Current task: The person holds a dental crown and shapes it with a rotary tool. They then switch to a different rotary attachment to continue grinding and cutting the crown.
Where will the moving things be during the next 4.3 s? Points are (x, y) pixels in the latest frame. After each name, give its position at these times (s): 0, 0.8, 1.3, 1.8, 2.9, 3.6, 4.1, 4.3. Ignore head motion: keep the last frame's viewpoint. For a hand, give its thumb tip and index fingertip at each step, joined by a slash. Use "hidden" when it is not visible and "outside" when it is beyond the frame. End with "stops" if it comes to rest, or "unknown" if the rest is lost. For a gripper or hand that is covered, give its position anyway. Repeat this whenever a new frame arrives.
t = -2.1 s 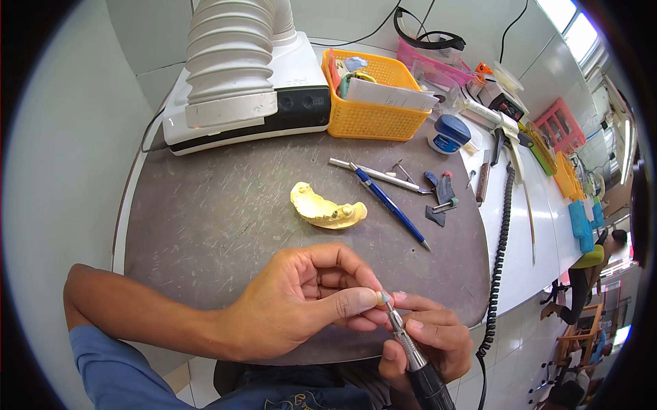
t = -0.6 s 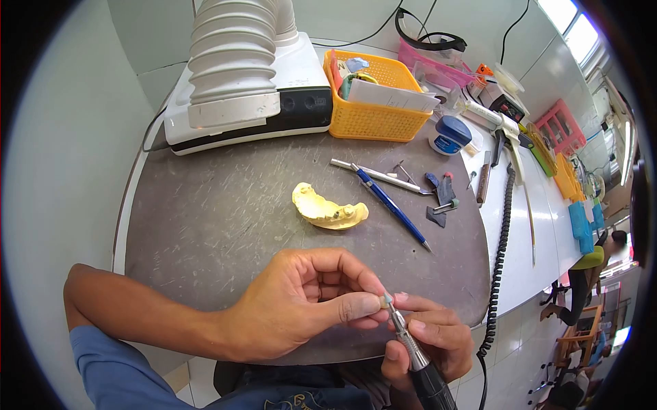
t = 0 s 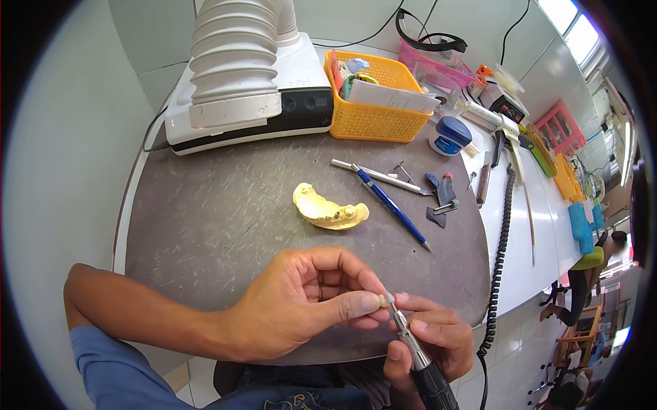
black and silver rotary handpiece: (424, 370) (421, 373) (424, 369) (440, 366) (453, 322) (447, 323) stops
pointed grey grinding bur: (390, 299) (386, 303) (393, 298) (409, 293) (399, 244) stops
right hand: (380, 339)/(419, 322) (378, 339)/(415, 323) (381, 336)/(419, 321) (403, 337)/(439, 317) (397, 306)/(409, 274) (389, 305)/(405, 276) stops

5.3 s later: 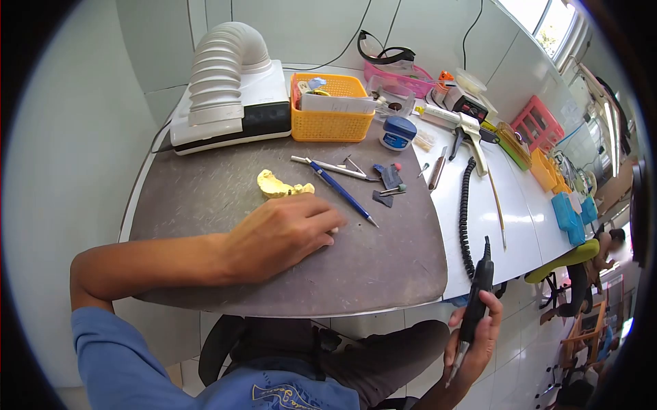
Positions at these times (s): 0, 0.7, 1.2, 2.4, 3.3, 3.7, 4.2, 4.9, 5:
small ivory dental crown: (335, 230) (339, 220) (339, 220) (339, 220) (339, 220) (339, 220) (339, 220) (291, 193) (284, 189)
black and silver rotary handpiece: (472, 313) (474, 322) (441, 260) (432, 257) (429, 251) (427, 251) (433, 243) (408, 131) (378, 122)
pointed grey grinding bur: (448, 384) (550, 279) (473, 181) hidden hidden hidden hidden hidden hidden
thin cutting disc on mandrel: (348, 158) (348, 158) (348, 158) (415, 118) (433, 165) (431, 171) (455, 155) (406, 84) (370, 82)
left hand: (325, 244)/(339, 229) (429, 359)/(453, 321) (439, 304)/(426, 289) (436, 295)/(425, 284) (440, 287)/(428, 280) (437, 290)/(428, 276) (434, 286)/(427, 270) (317, 242)/(320, 231) (299, 236)/(303, 229)
right hand: (484, 318)/(486, 291) (463, 346)/(478, 298) (430, 256)/(439, 233) (407, 126)/(406, 115) (436, 162)/(428, 157) (436, 175)/(433, 175) (444, 221)/(421, 236) (385, 129)/(391, 116) (354, 130)/(359, 116)

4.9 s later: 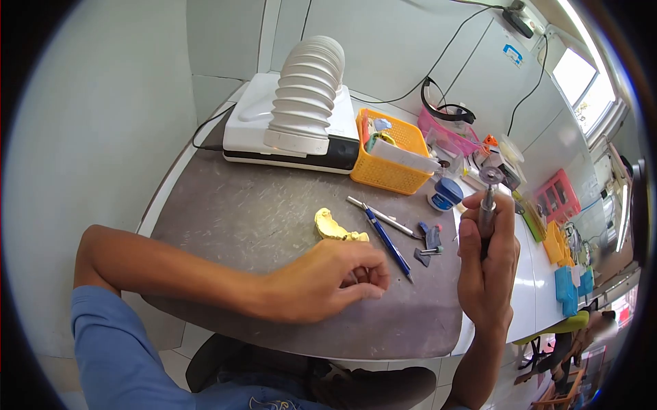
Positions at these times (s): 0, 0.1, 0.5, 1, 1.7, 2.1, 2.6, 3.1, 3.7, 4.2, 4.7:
small ivory dental crown: (348, 239) (342, 233) (319, 211) (322, 219) (326, 226) stops
black and silver rotary handpiece: (486, 223) (464, 208) (370, 242) (374, 227) (367, 240) stops
thin cutting disc on mandrel: (492, 175) (455, 156) (338, 227) (338, 204) (334, 224) stops
left hand: (371, 297)/(376, 287) (359, 290)/(361, 283) (308, 208)/(317, 202) (309, 212)/(318, 209) unknown
right hand: (468, 217)/(474, 204) (440, 208)/(448, 195) (345, 251)/(353, 221) (329, 247)/(371, 230) (326, 254)/(369, 243) unknown

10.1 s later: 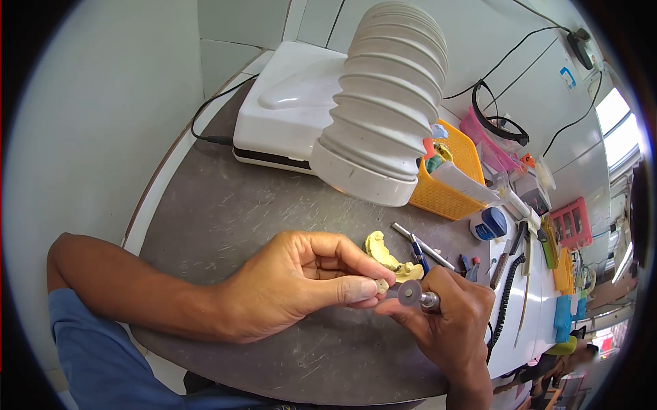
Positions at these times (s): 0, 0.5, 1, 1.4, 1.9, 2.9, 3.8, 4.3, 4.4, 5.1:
thin cutting disc on mandrel: (410, 293) (397, 296) (395, 296) (394, 299) (394, 303) (408, 293) (397, 298) (397, 299) (396, 299) (409, 292)

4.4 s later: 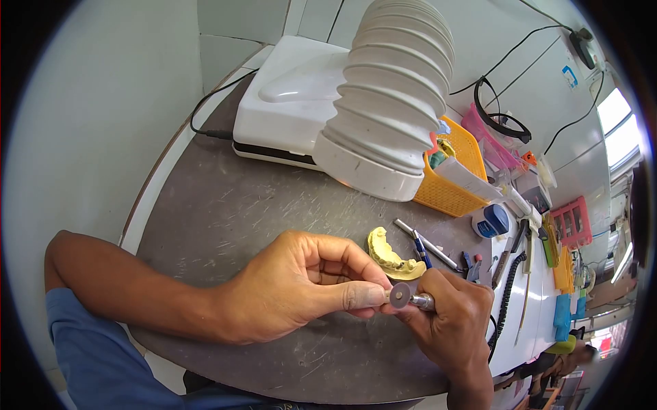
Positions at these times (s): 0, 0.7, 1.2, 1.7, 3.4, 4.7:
thin cutting disc on mandrel: (399, 296) (412, 289) (405, 293) (397, 294) stops
right hand: (381, 310)/(423, 301) (390, 298)/(431, 299) (378, 307)/(427, 304) (376, 309)/(425, 309) stops

